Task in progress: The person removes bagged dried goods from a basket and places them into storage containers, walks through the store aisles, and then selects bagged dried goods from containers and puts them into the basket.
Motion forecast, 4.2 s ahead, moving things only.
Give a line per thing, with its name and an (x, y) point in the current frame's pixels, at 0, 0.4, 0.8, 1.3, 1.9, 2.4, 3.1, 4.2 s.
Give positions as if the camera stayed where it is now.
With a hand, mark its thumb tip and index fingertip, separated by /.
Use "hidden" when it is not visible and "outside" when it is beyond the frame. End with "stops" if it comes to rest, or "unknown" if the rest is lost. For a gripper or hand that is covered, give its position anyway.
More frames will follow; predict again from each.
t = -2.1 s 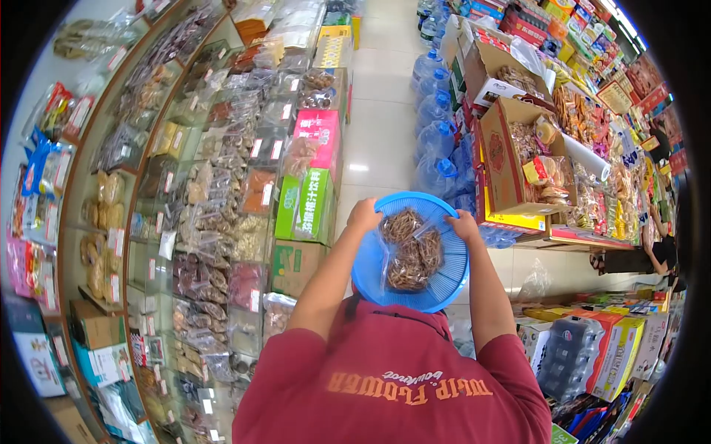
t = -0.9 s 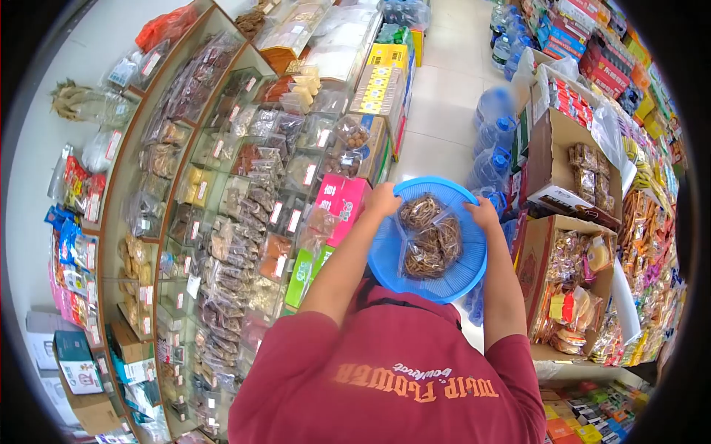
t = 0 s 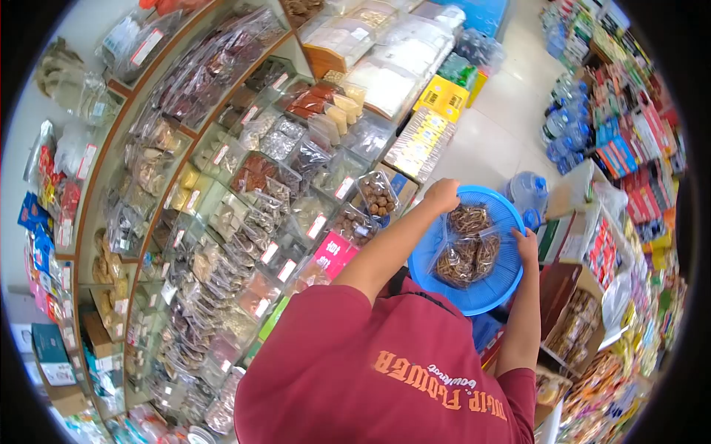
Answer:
blue plastic basket: (467, 251) (440, 182) (428, 157) (396, 191) (338, 227) (314, 297) (288, 380) outside
clear bag of brown dried goods: (468, 219) (422, 158) (402, 141) (367, 192) (312, 229) (296, 309) (281, 396) outside
clear bag of brown dried goods: (453, 265) (440, 201) (438, 174) (411, 201) (355, 236) (330, 297) (301, 375) (262, 443)
clear bag of brown dried goods: (484, 254) (455, 173) (436, 141) (397, 173) (337, 211) (303, 285) (276, 372) (245, 439)
left hand: (456, 199)/(455, 192) (400, 153)/(396, 151) (381, 144)/(374, 143) (350, 210)/(339, 212) (292, 251)/(288, 253) (292, 332)/(291, 333) (289, 411)/(292, 414) outside
right hand: (513, 230)/(513, 231) (462, 137)/(464, 138) (429, 107)/(430, 107) (369, 146)/(368, 144) (311, 182)/(312, 179) (270, 276)/(271, 272) (252, 378)/(251, 373) (228, 434)/(227, 432)

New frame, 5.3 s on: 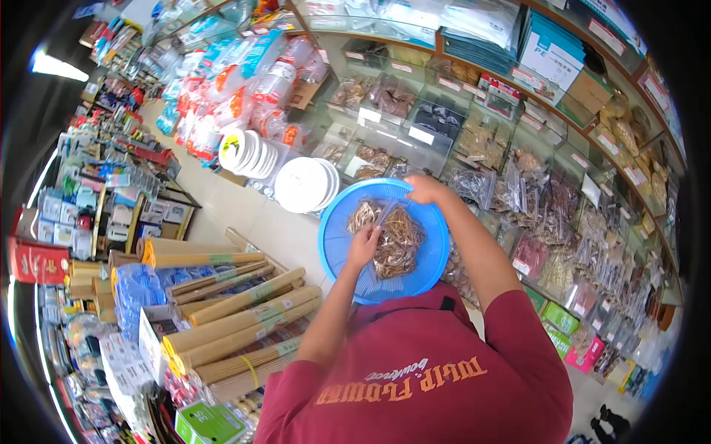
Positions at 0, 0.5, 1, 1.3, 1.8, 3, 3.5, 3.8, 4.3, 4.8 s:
blue plastic basket: (383, 240) (410, 217) (427, 247) (434, 287) (424, 320) (480, 376) (517, 389) (534, 399) (559, 418) (572, 419)
clear bag of brown dried goods: (366, 218) (407, 188) (369, 157) (369, 162) stops
clear bag of brown dried goods: (391, 262) (407, 239) (405, 250) (412, 275) (411, 298) (464, 371) (504, 384) (524, 394) (550, 417) (567, 418)
clear bag of brown dried goods: (402, 231) (426, 216) (441, 237) (443, 287) (432, 323) (497, 376) (529, 387) (544, 397) (568, 415) (581, 415)
left hand: (377, 228)/(376, 236) (409, 202)/(409, 209) (342, 152)/(347, 155) (349, 164)/(352, 163) (362, 179)/(362, 177) (519, 354)/(524, 350) (552, 367)/(552, 367) (566, 383)/(566, 382) (587, 399)/(588, 395) (596, 397)/(596, 395)
right hand: (407, 199)/(404, 192) (452, 197)/(453, 190) (461, 272)/(466, 266) (437, 325)/(441, 322) (411, 358)/(415, 356) (486, 412)/(491, 409) (519, 417)/(521, 416) (532, 425)/(533, 423) (561, 434)/(559, 434) (574, 435)/(571, 435)

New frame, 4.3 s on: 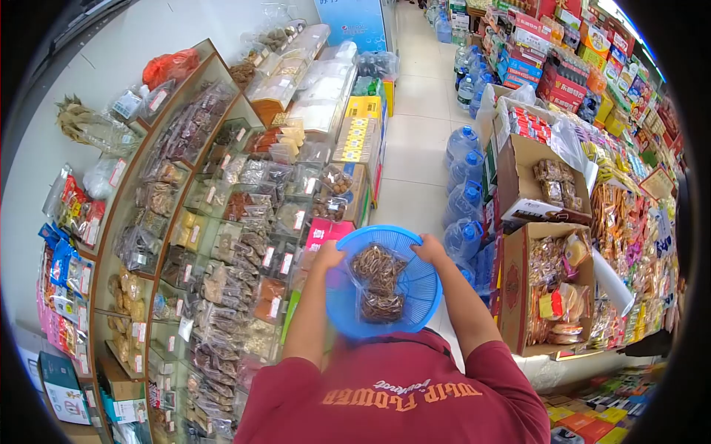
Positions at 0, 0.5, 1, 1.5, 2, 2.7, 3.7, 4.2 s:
blue plastic basket: (383, 282) (392, 232) (377, 173) (355, 181) (369, 232) (367, 328) (338, 430) outside
clear bag of brown dried goods: (381, 305) (389, 251) (379, 191) (372, 186) (388, 224) (383, 313) (349, 417) outside
clear bag of brown dried goods: (377, 266) (385, 217) (367, 163) (340, 182) (358, 245) (360, 344) (335, 441) outside
left hand: (345, 253)/(343, 250) (356, 208)/(355, 206) (339, 160)/(338, 160) (323, 204)/(317, 209) (361, 275)/(357, 283) (380, 373)/(378, 377) outside outside
right hand: (411, 248)/(416, 244) (416, 200)/(421, 199) (392, 142)/(397, 142) (339, 154)/(337, 153) (331, 221)/(327, 221) (324, 333)/(318, 336) (301, 437)/(298, 437) outside

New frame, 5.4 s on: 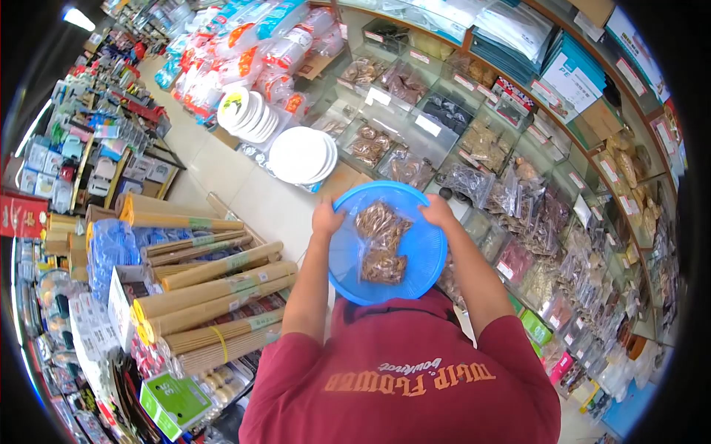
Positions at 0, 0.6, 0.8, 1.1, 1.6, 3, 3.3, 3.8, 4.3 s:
blue plastic basket: (387, 242) (398, 211) (397, 206) (394, 208) (401, 222) (407, 222) (409, 213) (402, 219) (407, 224)
clear bag of brown dried goods: (383, 266) (381, 218) (381, 213) (377, 212) (377, 169) (376, 141) stops
clear bag of brown dried goods: (382, 224) (410, 204) (410, 200) (410, 203) (412, 222) (419, 227) (421, 217) (415, 221) (418, 231)
left hand: (341, 210)/(332, 202) (370, 203)/(369, 197) (372, 190)/(373, 187) (376, 186)/(376, 187) (370, 167)/(375, 164) (368, 146)/(369, 138) (392, 168)/(397, 159) (370, 180)/(385, 171) (379, 183)/(389, 167)
right hand: (420, 208)/(422, 203) (439, 233)/(441, 232) (436, 232)/(439, 232) (430, 238)/(432, 237) (418, 261)/(420, 258) (423, 263)/(426, 270) (425, 257)/(430, 260) (422, 262)/(429, 262) (424, 269)/(431, 268)

